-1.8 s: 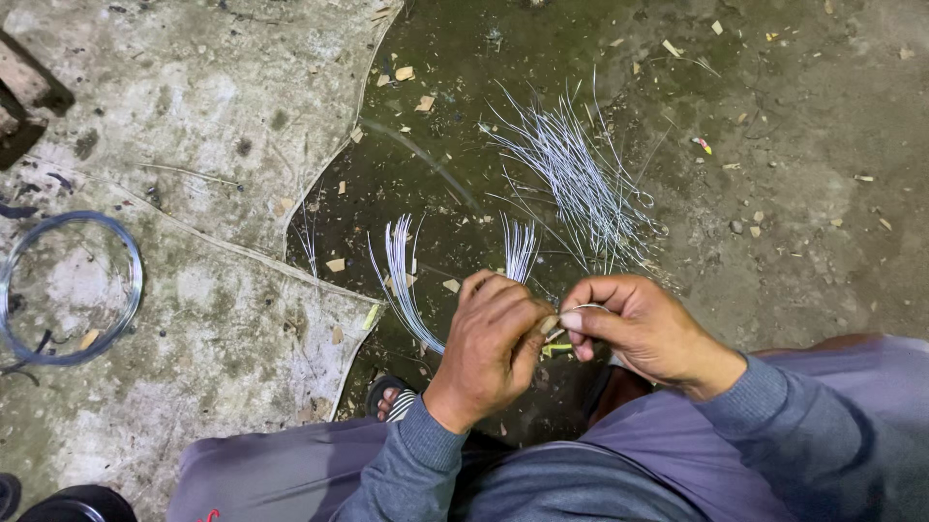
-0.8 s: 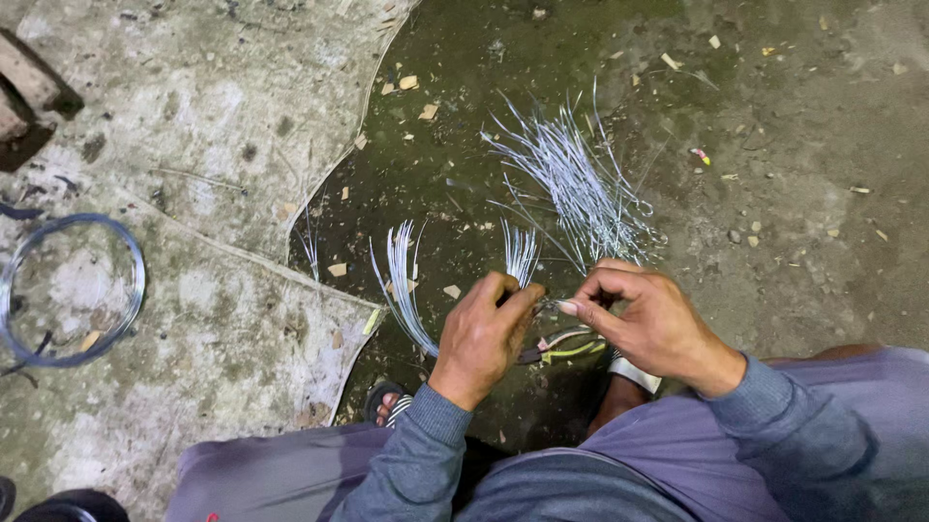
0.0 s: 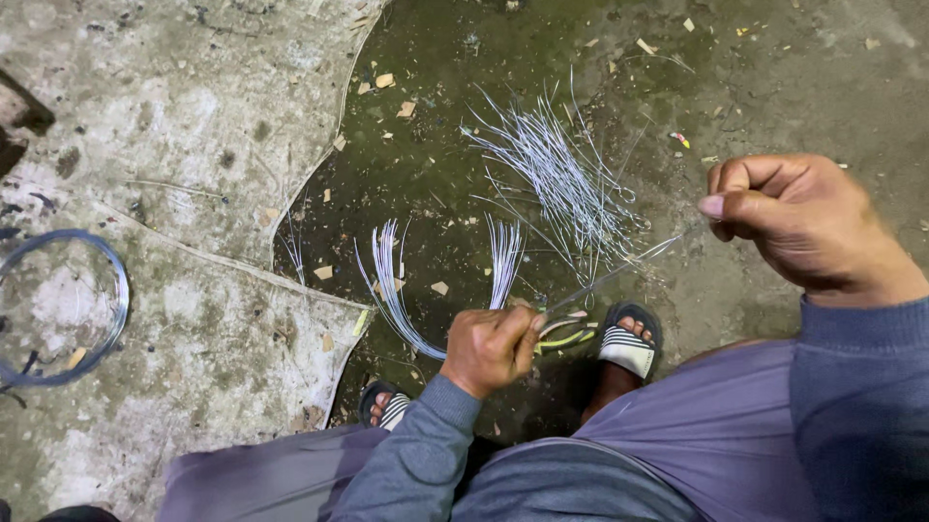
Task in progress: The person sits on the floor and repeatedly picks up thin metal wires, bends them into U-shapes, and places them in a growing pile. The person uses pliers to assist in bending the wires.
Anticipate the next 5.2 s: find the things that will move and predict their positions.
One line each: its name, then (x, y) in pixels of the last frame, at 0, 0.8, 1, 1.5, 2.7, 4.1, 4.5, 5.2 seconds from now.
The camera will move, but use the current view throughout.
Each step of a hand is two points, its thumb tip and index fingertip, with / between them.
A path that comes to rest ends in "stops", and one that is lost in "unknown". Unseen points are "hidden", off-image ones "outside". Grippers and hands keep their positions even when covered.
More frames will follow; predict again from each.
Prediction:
thin metal wire: hidden hidden hidden hidden (549, 290) (530, 414) (519, 255) (526, 256)
left hand: (539, 317)/(527, 325) (456, 377)/(456, 359) (454, 376)/(455, 357) (466, 339)/(464, 340) (523, 278)/(526, 264) (422, 240)/(437, 220) (500, 258)/(504, 244) (521, 271)/(526, 260)
right hand: (708, 207)/(731, 225) (686, 203)/(716, 171) (658, 220)/(681, 190) (631, 233)/(650, 202) (601, 221)/(591, 190) (519, 353)/(508, 347) (537, 258)/(533, 220) (536, 266)/(532, 237)

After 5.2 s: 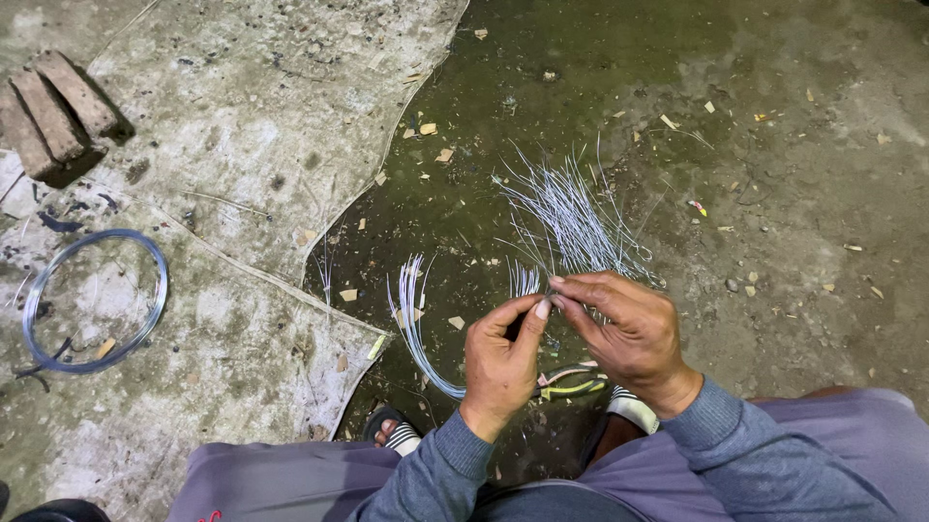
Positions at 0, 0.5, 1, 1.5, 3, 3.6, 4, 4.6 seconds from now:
thin metal wire: (550, 294) (500, 337) (498, 344) (471, 328) (494, 268) (488, 272) (481, 268) (513, 265)
left hand: (544, 308)/(548, 300) (456, 275)/(470, 268) (449, 275)/(464, 268) (319, 265)/(337, 262) (569, 327)/(562, 304) (555, 324)/(557, 316) (555, 327)/(555, 321) (559, 343)/(557, 361)
right hand: (559, 304)/(558, 276) (511, 360)/(509, 338) (510, 358)/(513, 350) (549, 354)/(554, 344) (585, 328)/(586, 321) (585, 334)/(574, 338) (577, 335)/(574, 345) (574, 361)/(572, 346)

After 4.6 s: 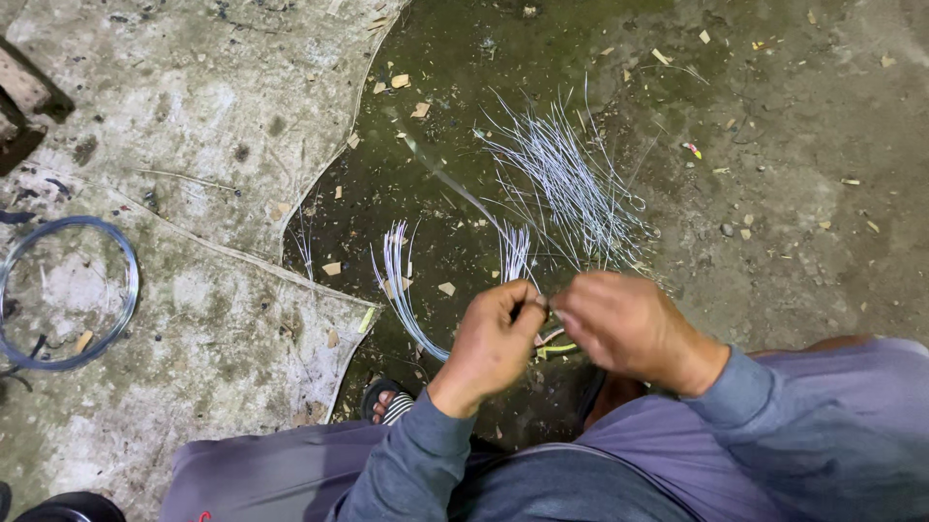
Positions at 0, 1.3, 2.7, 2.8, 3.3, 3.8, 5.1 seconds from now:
thin metal wire: (491, 220) (493, 232) (538, 305) (541, 305) (549, 322) (650, 278) hidden
left hand: (546, 300)/(545, 319) (546, 313)/(540, 312) (533, 323)/(535, 298) (540, 333)/(534, 304) (531, 334)/(534, 325) (492, 330)/(486, 329) (466, 337)/(465, 340)
right hand: (562, 318)/(559, 303) (576, 322)/(567, 308) (559, 312)/(563, 306) (556, 312)/(561, 308) (566, 313)/(580, 329) (807, 216)/(829, 246) (606, 295)/(606, 265)

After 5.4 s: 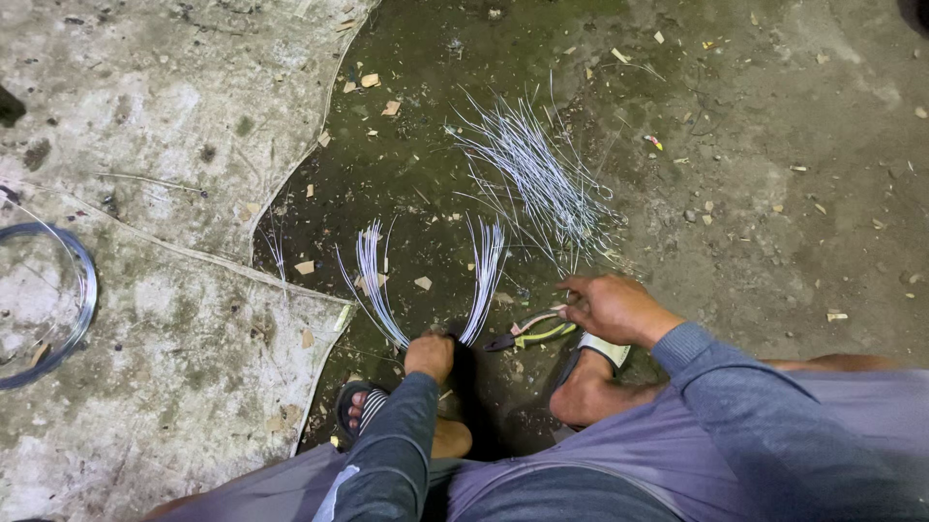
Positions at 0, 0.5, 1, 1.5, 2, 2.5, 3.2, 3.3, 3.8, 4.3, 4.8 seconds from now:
thin metal wire: hidden hidden (475, 329) (537, 320) (489, 356) (520, 398) (505, 276) (509, 280) (513, 286) (489, 317) (491, 313)
left hand: (443, 348)/(442, 350) (444, 349)/(445, 350) (457, 291)/(452, 286) (486, 312)/(491, 290) (355, 287)/(349, 256) (400, 272)/(410, 248) (483, 292)/(483, 274) (495, 301)/(496, 280) (506, 302)/(509, 291) (448, 259)/(460, 246) (420, 250)/(436, 243)
right hand: (563, 314)/(560, 287) (564, 312)/(562, 286) (545, 305)/(544, 292) (588, 254)/(576, 232) (598, 246)/(592, 217) (545, 307)/(526, 279) (529, 291)/(522, 255) (528, 290)/(524, 256) (524, 290)/(520, 275) (504, 347)/(488, 313) (522, 329)/(520, 325)

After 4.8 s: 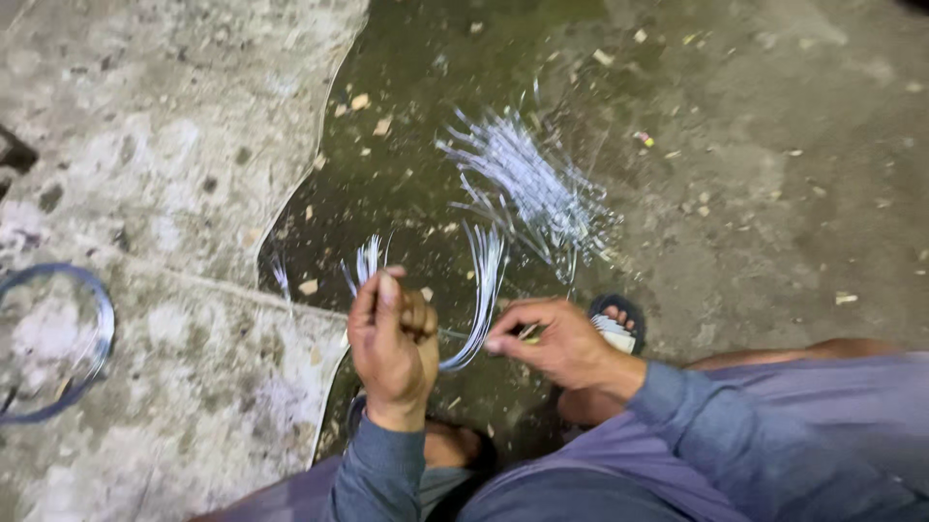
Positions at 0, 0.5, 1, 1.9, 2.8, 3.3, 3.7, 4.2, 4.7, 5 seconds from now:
thin metal wire: (459, 335) (419, 353) (418, 359) (434, 306) (432, 312) (499, 339) (483, 317) (508, 352) (497, 348) (504, 351)
left hand: (382, 283)/(397, 275) (233, 345)/(257, 337) (222, 358)/(242, 355) (507, 340)/(499, 323) (494, 334)/(496, 329) (498, 346)/(493, 342) (503, 360)/(506, 378) (502, 361)/(497, 361) (504, 366)/(505, 385) (496, 359)/(492, 359)
right hand: (493, 347)/(491, 343) (525, 346)/(529, 333) (541, 348)/(547, 335) (519, 329)/(518, 328) (523, 334)/(521, 342) (511, 349)/(511, 348) (529, 383)/(522, 368) (530, 354)/(524, 363) (537, 401)/(516, 370) (522, 359)/(514, 356)

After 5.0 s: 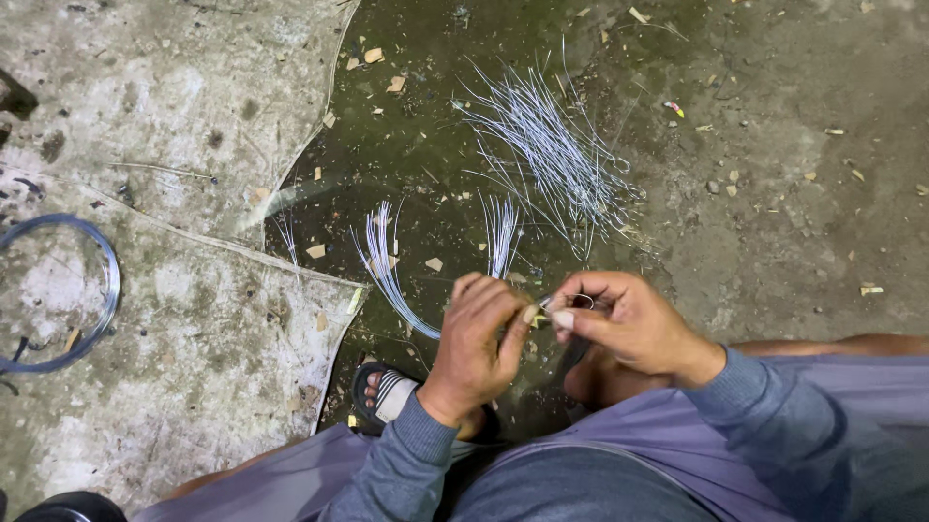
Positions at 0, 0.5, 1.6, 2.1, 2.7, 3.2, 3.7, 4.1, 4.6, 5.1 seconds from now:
thin metal wire: (540, 306) (544, 303) (542, 300) (589, 294) (644, 256) (620, 149) hidden hidden hidden hidden
left hand: (532, 313)/(527, 313) (537, 318)/(534, 317) (516, 316)/(528, 292) (535, 328)/(535, 321) (532, 325)/(532, 315) (465, 328)/(459, 311) (454, 336)/(452, 335) (456, 316)/(456, 318) (524, 304)/(539, 284) (420, 248)/(343, 247)
right hand: (558, 316)/(549, 311) (555, 313)/(549, 316) (559, 306)/(564, 317) (648, 276)/(646, 277) (748, 190)/(760, 209) (696, 162)/(689, 164) (607, 231)/(609, 213) (594, 248)/(593, 228) (560, 251)/(552, 244) (609, 213)/(597, 202)

